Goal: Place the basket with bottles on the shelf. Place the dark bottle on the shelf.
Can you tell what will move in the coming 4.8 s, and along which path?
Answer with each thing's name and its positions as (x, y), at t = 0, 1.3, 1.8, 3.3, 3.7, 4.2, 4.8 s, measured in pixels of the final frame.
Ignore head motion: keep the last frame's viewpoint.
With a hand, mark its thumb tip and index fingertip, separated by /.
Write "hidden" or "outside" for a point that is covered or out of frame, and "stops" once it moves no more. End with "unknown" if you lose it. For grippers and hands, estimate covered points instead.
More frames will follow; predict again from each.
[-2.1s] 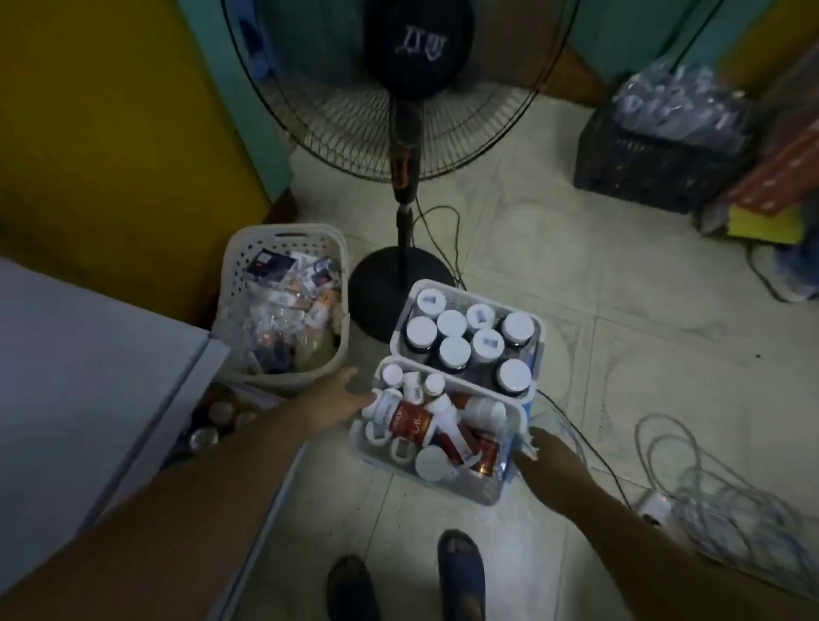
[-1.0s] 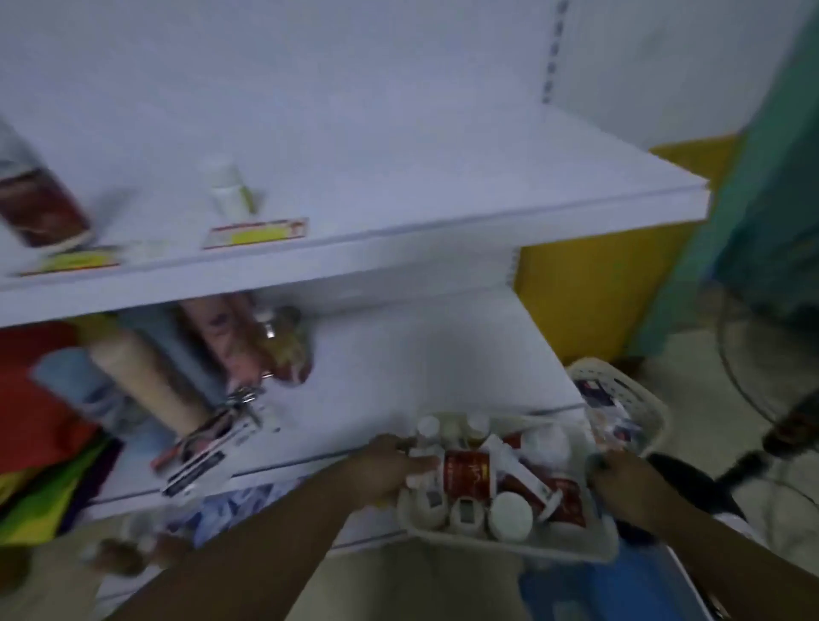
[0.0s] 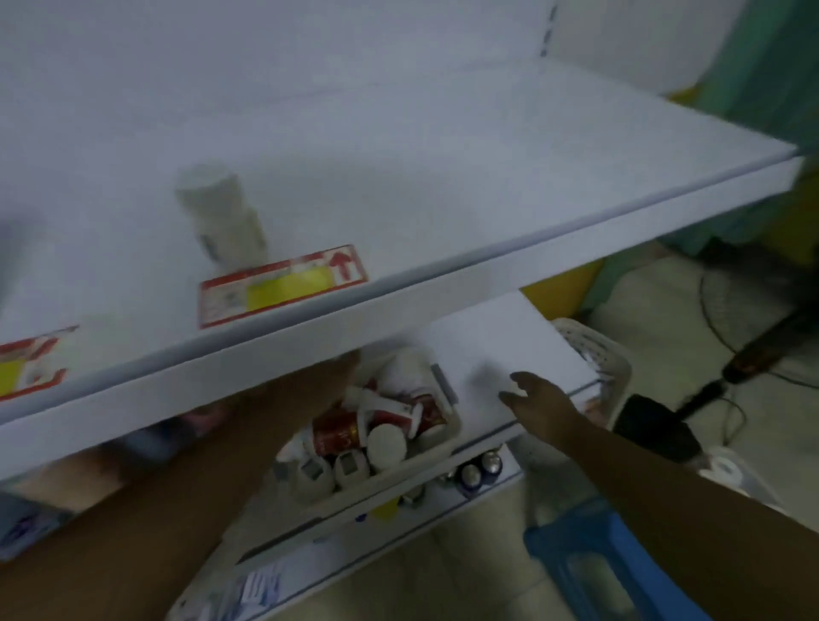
white perforated basket with grey handles: (740, 479) (749, 531) (715, 406) (529, 387) stops
dark bottle with pink label: hidden (717, 492) (688, 422) (607, 393) outside hidden hidden
dark bottle with pink label: hidden (816, 595) outside (641, 363) (563, 510) hidden hidden
dark bottle with pink label: hidden (746, 532) (744, 424) hidden hidden hidden hidden
dark bottle with pink label: hidden outside (751, 358) hidden hidden hidden hidden
white bottle with grey print: hidden (798, 542) (789, 388) hidden hidden hidden hidden
white bottle with grey print: hidden (793, 507) (737, 360) hidden hidden hidden hidden
white bottle with grey print: hidden (742, 465) (670, 372) hidden hidden hidden hidden
white bottle with grey print: hidden (760, 497) (717, 386) hidden hidden hidden hidden
left hand: (377, 364)/(361, 343) (718, 494)/(701, 475) (676, 418)/(657, 421) (596, 375)/(578, 349) (408, 545)/(380, 442) unknown
right hand: (496, 394)/(508, 380) (809, 583)/outside (800, 397)/(781, 382) (614, 337)/(605, 298) (512, 409)/(428, 412) unknown

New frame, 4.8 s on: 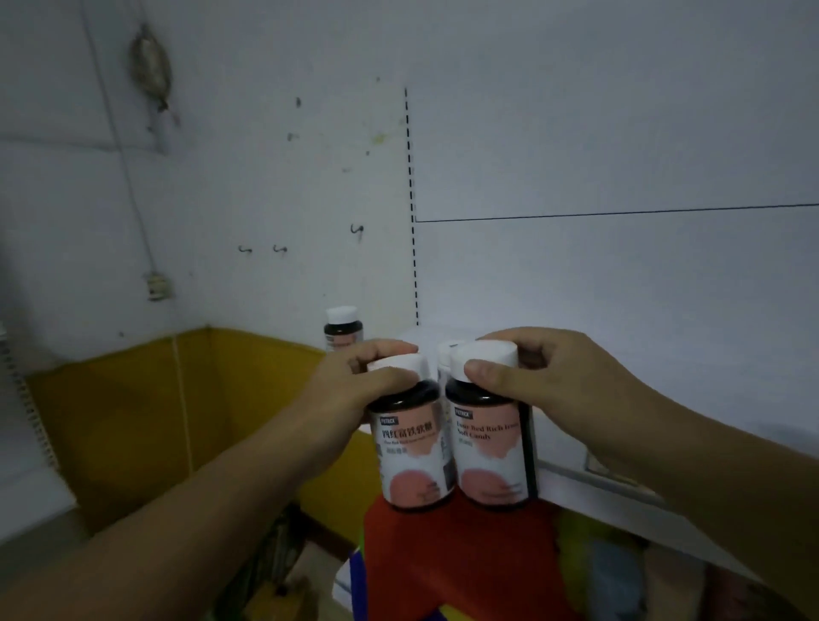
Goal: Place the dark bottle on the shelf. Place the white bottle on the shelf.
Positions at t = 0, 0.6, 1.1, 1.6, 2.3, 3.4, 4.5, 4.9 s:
dark bottle with pink label: (411, 434) (320, 256) (362, 303) (367, 311) stops
dark bottle with pink label: (490, 425) (380, 330) (371, 350) stops
left hand: (412, 375)/(423, 357) (312, 222)/(312, 211) (370, 293)/(379, 281) (398, 276)/(406, 252) outside outside unknown
right hand: (481, 374)/(461, 350) (358, 303)/(372, 295) (348, 324)/(371, 312) (430, 303)/(451, 276) unknown

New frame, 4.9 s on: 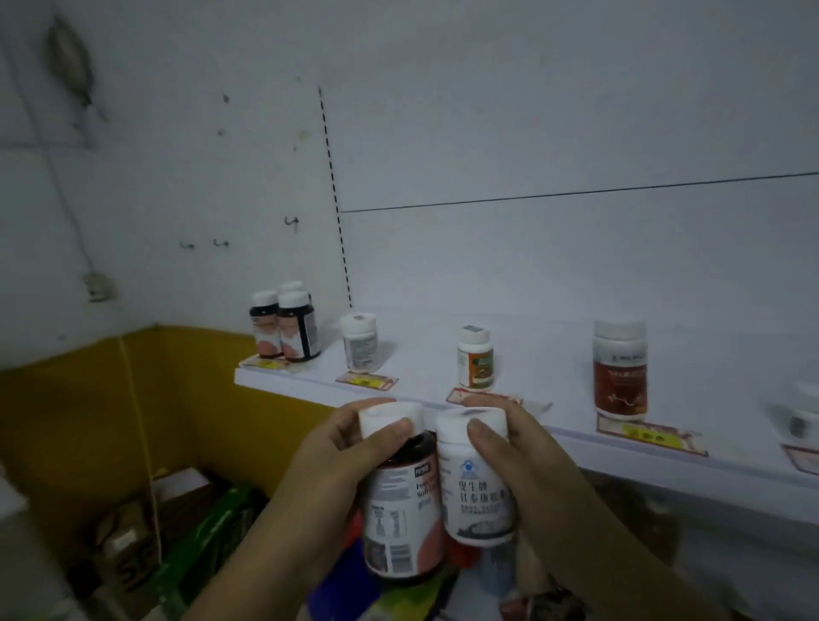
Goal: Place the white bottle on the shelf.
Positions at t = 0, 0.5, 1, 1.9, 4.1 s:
dark bottle with pink label: (401, 493) (289, 310) (261, 241) (312, 297) hidden
white bottle with grey print: (476, 476) (396, 333) (398, 347) stops
left hand: (411, 440)/(414, 410) (294, 276)/(297, 274) (282, 219)/(302, 211) (317, 289)/(334, 277) outside
right hand: (466, 422)/(459, 405) (374, 310)/(387, 293) (281, 224)/(297, 197) (357, 280)/(365, 253) outside

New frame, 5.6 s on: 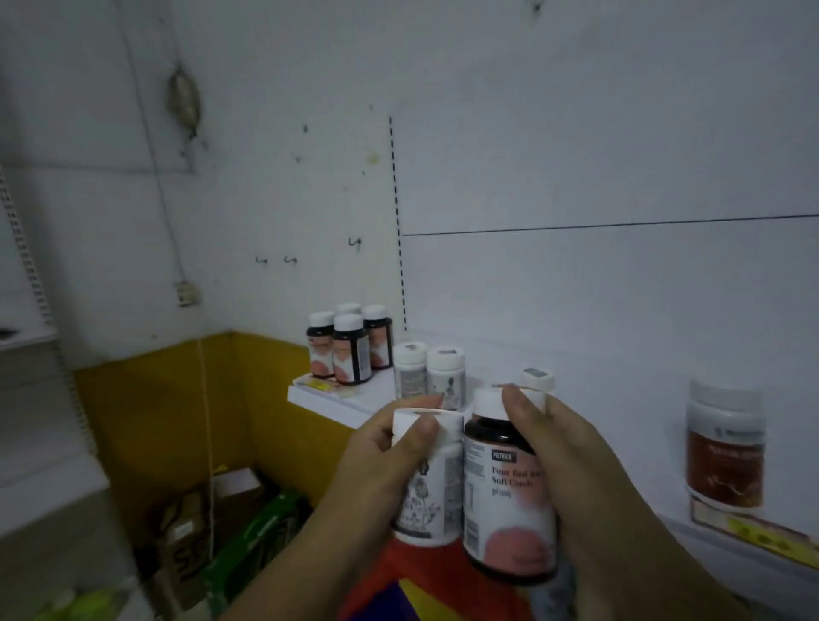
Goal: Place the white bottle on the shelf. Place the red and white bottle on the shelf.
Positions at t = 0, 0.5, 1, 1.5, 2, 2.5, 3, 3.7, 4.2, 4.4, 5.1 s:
dark bottle with pink label: (509, 487) (389, 250) (366, 281) (367, 287) (367, 294) (368, 301) stops
white bottle with grey print: (427, 478) (332, 268) (308, 260) (320, 267) (398, 287) (422, 343) (427, 338) stops
left hand: (450, 425)/(449, 405) (328, 237)/(341, 236) (309, 239)/(324, 239) (326, 248)/(344, 243) (421, 273)/(424, 263) (447, 340)/(439, 327) (547, 366)/(563, 329) outside outside outside outside
right hand: (502, 402)/(471, 394) (380, 196)/(390, 217) (366, 261)/(377, 264) (367, 303)/(372, 302) (450, 283)/(463, 276) (486, 313)/(492, 288) (593, 399)/(607, 352) outside outside outside outside

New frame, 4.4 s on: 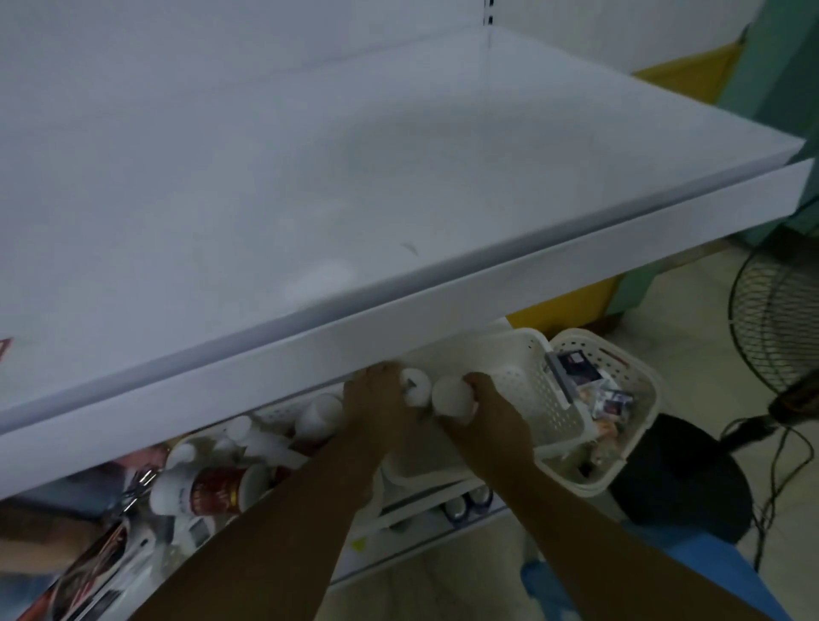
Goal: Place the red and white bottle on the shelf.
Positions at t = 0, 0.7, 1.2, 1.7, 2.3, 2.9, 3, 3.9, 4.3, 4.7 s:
white bottle with grey print: (412, 389) hidden hidden hidden outside hidden hidden hidden hidden hidden
white bottle with grey print: (453, 399) hidden hidden hidden outside outside stops
red and white bottle: (207, 492) (207, 492) (207, 492) (207, 492) (207, 492) (207, 492) (207, 492) (218, 493) (59, 598) hidden
red and white bottle: (266, 446) hidden hidden hidden hidden hidden hidden (292, 450) (271, 457) outside

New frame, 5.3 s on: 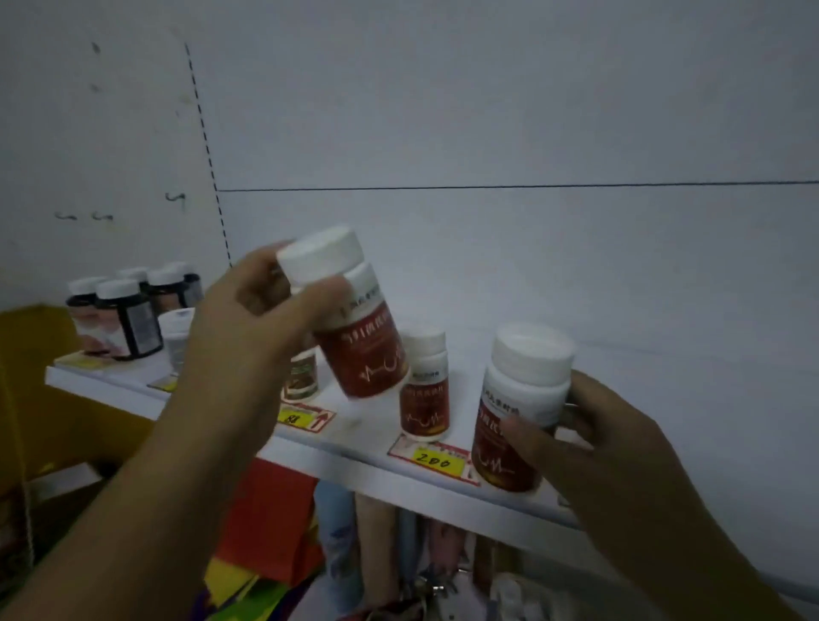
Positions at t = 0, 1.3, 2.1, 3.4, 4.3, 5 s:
red and white bottle: (346, 312) (442, 322) stops
red and white bottle: (520, 408) (476, 384) stops
red and white bottle: outside outside outside outside (488, 323) (497, 321)
small white bottle with orange-trimmed label: outside outside outside outside (307, 321) (327, 368)
left hand: (344, 295)/(331, 244) (382, 380)/(396, 383) outside (525, 619)/(531, 549) (344, 286)/(339, 287) (361, 303)/(351, 290)
right hand: (523, 432)/(532, 372) (604, 586)/(568, 562) outside (656, 582)/(579, 485) (475, 318)/(488, 314) (504, 292)/(523, 279)

